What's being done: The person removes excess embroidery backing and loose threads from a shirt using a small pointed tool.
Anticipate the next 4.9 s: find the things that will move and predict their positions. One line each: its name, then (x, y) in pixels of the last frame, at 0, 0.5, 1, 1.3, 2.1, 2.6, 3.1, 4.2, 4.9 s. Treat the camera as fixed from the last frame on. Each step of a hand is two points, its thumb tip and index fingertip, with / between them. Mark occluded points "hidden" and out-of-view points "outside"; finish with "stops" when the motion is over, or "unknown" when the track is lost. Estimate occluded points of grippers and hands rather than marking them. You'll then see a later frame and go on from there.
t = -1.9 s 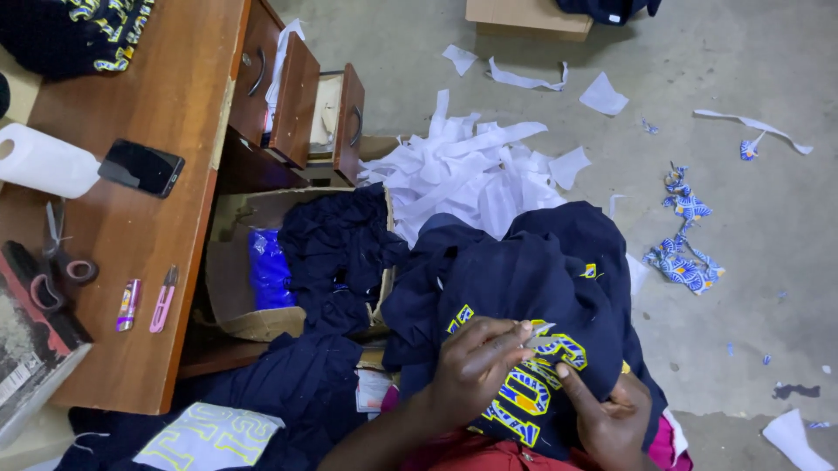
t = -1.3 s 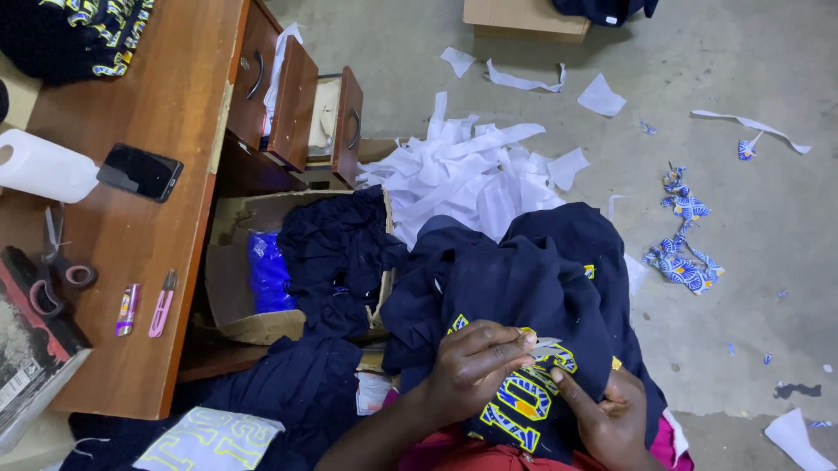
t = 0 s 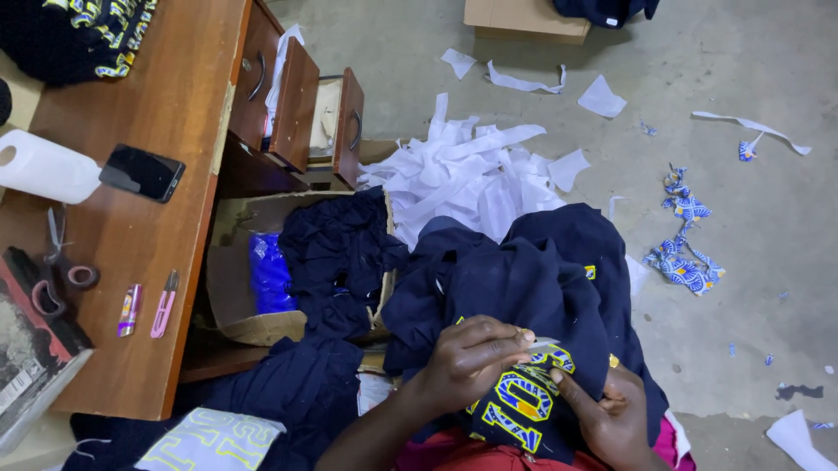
navy shirt with yellow-outlined ISK LIONS lettering: (530, 323) (530, 320) (534, 320) (534, 319) (529, 323) (531, 321) (531, 321) (551, 313) (534, 314)
small metal thread snips: (540, 344) (544, 370) (545, 360) (546, 358) (539, 351) (545, 361) (547, 358) (472, 305) (488, 346)
left hand: (523, 359)/(529, 344) (532, 382)/(534, 357) (542, 373)/(538, 347) (540, 372)/(537, 348) (533, 358)/(532, 345) (540, 374)/(534, 354) (537, 368)/(541, 353) (485, 305)/(496, 284) (510, 337)/(513, 303)
right hand: (555, 378)/(559, 390) (578, 367)/(565, 356) (578, 372)/(559, 352) (581, 369)/(562, 349) (577, 367)/(560, 354) (571, 368)/(562, 355) (572, 371)/(563, 359) (666, 315)/(629, 301) (596, 364)/(584, 339)

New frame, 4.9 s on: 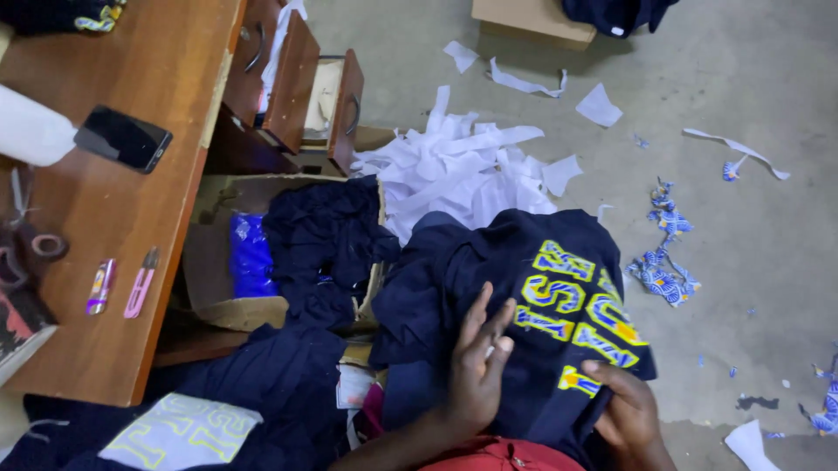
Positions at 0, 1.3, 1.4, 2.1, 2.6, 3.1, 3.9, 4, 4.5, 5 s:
small metal thread snips: (491, 351) (535, 359) (538, 357) (541, 366) stops
left hand: (514, 342)/(519, 308) (526, 371)/(531, 342) (527, 372)/(534, 344) (526, 373)/(538, 355) (521, 372)/(534, 352) (519, 368)/(535, 352) (529, 373)/(541, 348) (531, 376)/(543, 351) (529, 370)/(540, 350) (524, 368)/(536, 352)
right hand: (591, 370)/(580, 344) (584, 361)/(573, 336) (584, 361)/(572, 336) (586, 362)/(572, 342) (584, 363)/(574, 338) (584, 360)/(577, 338) (581, 366)/(572, 343) (582, 368)/(572, 347) (577, 390)/(567, 360) (578, 387)/(570, 361)

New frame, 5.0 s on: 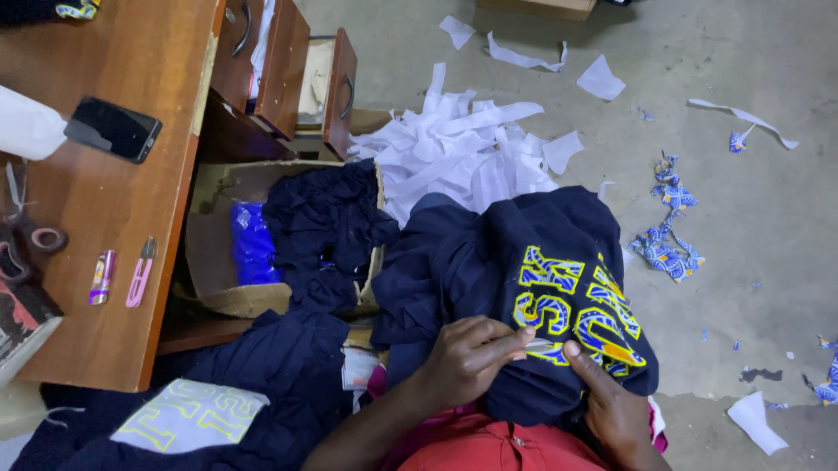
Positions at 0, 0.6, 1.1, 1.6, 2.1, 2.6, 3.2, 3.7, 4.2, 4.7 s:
small metal thread snips: (537, 344) (532, 354) (540, 356) (544, 356) (544, 354) (541, 357) (523, 353) (526, 351) (528, 350) (519, 358)
left hand: (520, 351)/(531, 334) (520, 364)/(528, 339) (524, 364)/(534, 342) (520, 363)/(536, 343) (526, 366)/(538, 343) (520, 364)/(535, 345) (510, 362)/(517, 336) (509, 359)/(519, 338) (512, 357)/(520, 334) (508, 363)/(509, 341)
right hand: (575, 368)/(567, 343) (583, 367)/(570, 339) (572, 345)/(570, 321) (582, 374)/(567, 344) (580, 368)/(570, 341) (580, 365)/(566, 341) (582, 349)/(566, 323) (589, 344)/(573, 323) (591, 338)/(572, 321) (604, 327)/(575, 314)

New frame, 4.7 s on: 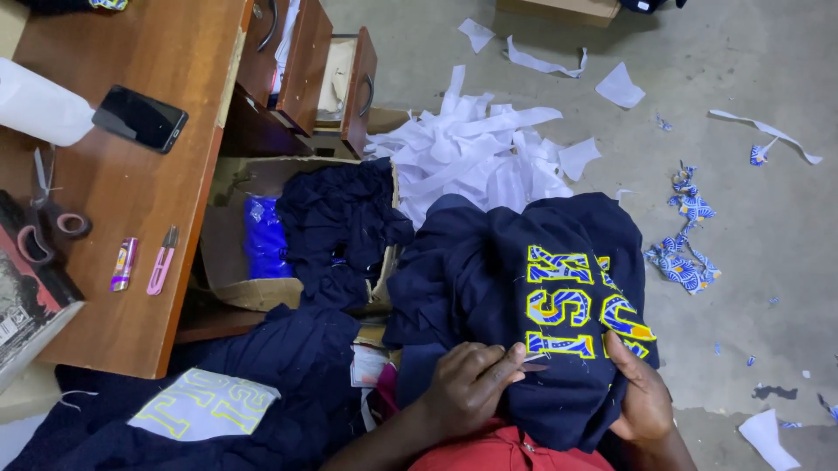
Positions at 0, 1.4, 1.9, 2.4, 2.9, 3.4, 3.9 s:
right hand: (615, 335)/(585, 321) (618, 353)/(592, 334) (619, 352)/(594, 332) (616, 348)/(592, 326) (621, 348)/(597, 329) (621, 353)/(599, 332) (621, 358)/(598, 324)

